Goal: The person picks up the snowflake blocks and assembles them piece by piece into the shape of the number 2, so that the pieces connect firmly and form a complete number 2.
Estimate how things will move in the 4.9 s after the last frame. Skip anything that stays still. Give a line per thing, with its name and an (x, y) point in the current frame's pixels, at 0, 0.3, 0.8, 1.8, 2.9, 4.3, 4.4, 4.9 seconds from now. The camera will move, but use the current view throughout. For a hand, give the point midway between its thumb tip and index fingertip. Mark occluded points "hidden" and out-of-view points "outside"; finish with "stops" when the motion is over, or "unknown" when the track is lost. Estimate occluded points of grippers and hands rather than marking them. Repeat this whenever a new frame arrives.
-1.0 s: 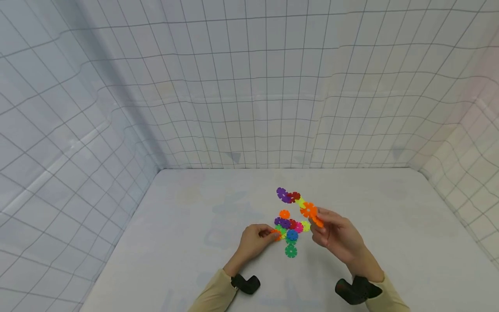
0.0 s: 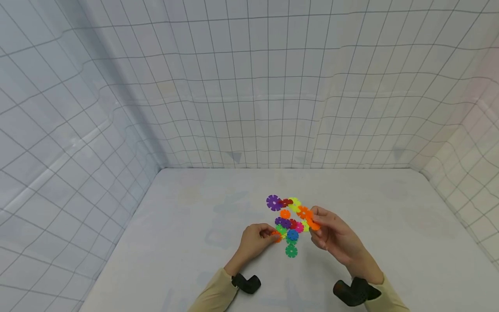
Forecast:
multicolored snowflake block chain: (295, 205) (294, 200) (292, 200) (292, 200) (291, 203) (296, 192) (297, 192) (300, 194)
orange snowflake block: (276, 235) (280, 232) (292, 227) (292, 229) (292, 233) (302, 222) (306, 222) (311, 223)
left hand: (270, 235) (272, 231) (281, 229) (282, 232) (285, 238) (284, 245) (283, 249) (282, 250)
right hand: (305, 217) (301, 216) (298, 217) (295, 220) (291, 229) (298, 216) (298, 214) (300, 210)

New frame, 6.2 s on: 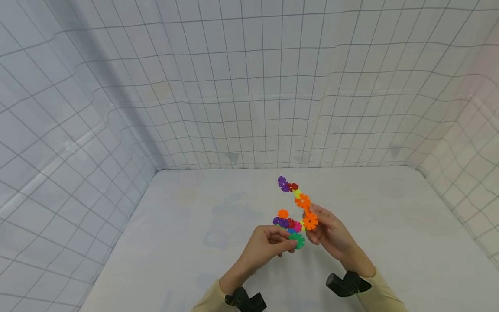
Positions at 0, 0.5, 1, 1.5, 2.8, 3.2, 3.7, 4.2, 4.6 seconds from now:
multicolored snowflake block chain: (298, 193) (295, 192) (297, 187) (296, 192) (291, 193) (284, 188) (282, 188) (269, 190) (278, 182)
orange snowflake block: (310, 222) (304, 221) (298, 220) (294, 222) (293, 222) (289, 219) (290, 218) (292, 210) (299, 203)
teal green snowflake block: (296, 241) (294, 235) (291, 232) (288, 234) (289, 234) (283, 227) (285, 227) (293, 220) (301, 214)
left hand: (287, 242) (284, 237) (281, 233) (279, 234) (277, 232) (274, 228) (276, 228) (270, 223) (266, 223)
right hand: (301, 211) (297, 215) (296, 215) (291, 221) (291, 220) (281, 228) (282, 230) (287, 219) (294, 213)

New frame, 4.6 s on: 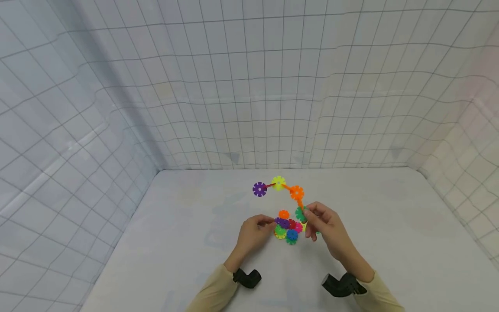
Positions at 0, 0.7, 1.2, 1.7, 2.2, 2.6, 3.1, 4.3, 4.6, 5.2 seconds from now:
teal green snowflake block: (302, 214) (310, 216) (312, 218) (311, 217) (306, 213) (303, 214) (299, 216) (300, 221) (302, 221) (309, 220)
purple snowflake block: (285, 224) (283, 225) (280, 226) (279, 225) (287, 223) (289, 224) (289, 224) (293, 231) (291, 233) (288, 233)
yellow snowflake block: (281, 236) (276, 240) (273, 243) (273, 243) (273, 243) (273, 243) hidden hidden hidden hidden
left hand: (267, 223) (274, 226) (271, 226) (269, 226) (277, 226) (279, 227) (280, 228) (284, 235) stops
right hand: (295, 214) (305, 214) (306, 216) (305, 214) (302, 214) (298, 216) (294, 219) (299, 228) (301, 223) (302, 218)

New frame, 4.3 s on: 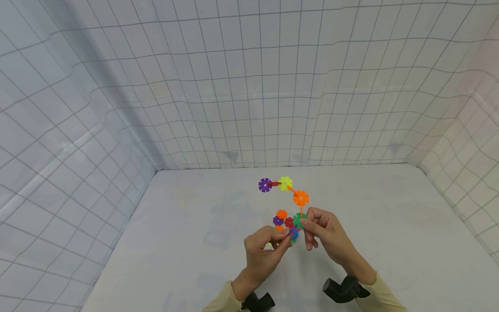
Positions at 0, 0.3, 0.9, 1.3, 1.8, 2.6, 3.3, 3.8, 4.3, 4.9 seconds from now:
multicolored snowflake block chain: (285, 184) (281, 185) (278, 186) (274, 186) (284, 179) (282, 179) (288, 176) (282, 181) (287, 178) (282, 184)
right hand: (299, 226) (300, 222) (302, 217) (299, 220) (294, 219) (292, 219) (292, 219) (293, 220) (294, 218) (291, 224)

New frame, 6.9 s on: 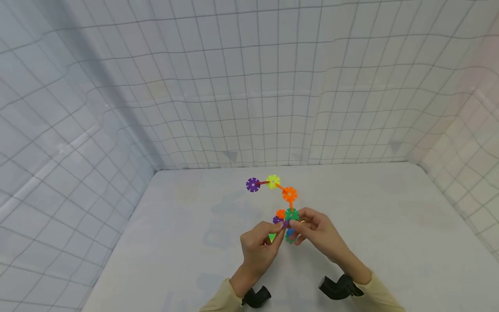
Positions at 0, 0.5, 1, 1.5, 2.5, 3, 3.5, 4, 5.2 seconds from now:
multicolored snowflake block chain: (274, 181) (275, 180) (281, 174) (284, 170) (285, 170) (283, 171) (278, 175) (274, 179) (270, 177)
orange snowflake block: (292, 205) (294, 204) (301, 194) (307, 189) (307, 188) (305, 190) (300, 194) (297, 199) (294, 195)
teal green snowflake block: (292, 216) (294, 215) (303, 204) (308, 199) (310, 198) (307, 200) (302, 205) (299, 209) (298, 206)
purple snowflake block: (286, 224) (287, 224) (297, 213) (303, 211) (308, 210) (304, 212) (297, 216) stops
light green snowflake block: (272, 236) (270, 236) (269, 236) (268, 236) (267, 231) (289, 231) (290, 228) (287, 229) (288, 225)
left hand: (277, 227) (276, 227) (273, 225) (270, 239) (260, 230) (280, 229) (281, 228) (278, 228) (277, 225)
right hand: (283, 223) (278, 223) (289, 211) (296, 205) (300, 205) (296, 207) (289, 212) (287, 220) (284, 228)

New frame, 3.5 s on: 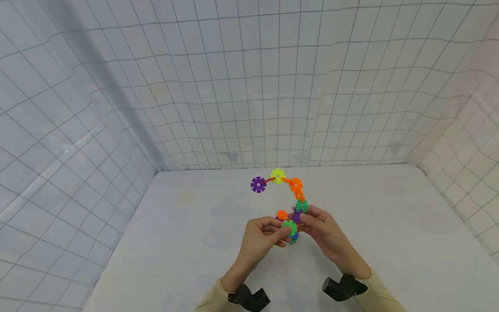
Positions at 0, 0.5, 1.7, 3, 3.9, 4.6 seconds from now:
orange snowflake block: (300, 195) (297, 200) (294, 196) (308, 186) (307, 187) (304, 191)
teal green snowflake block: (302, 205) (298, 209) (298, 206) (311, 197) (310, 197) (307, 200)
purple snowflake block: (297, 217) (294, 220) (293, 218) (307, 206) (305, 207) (301, 210)
light green snowflake block: (289, 229) (287, 229) (288, 225) (301, 215) (300, 215) (295, 219)
yellow snowflake block: (274, 242) (274, 242) (274, 242) (273, 240) (283, 236) (287, 231)
left hand: (281, 228) (278, 229) (277, 225) (268, 240) (274, 236) (276, 231)
right hand: (289, 213) (287, 220) (284, 228) (297, 217) (296, 217) (291, 221)

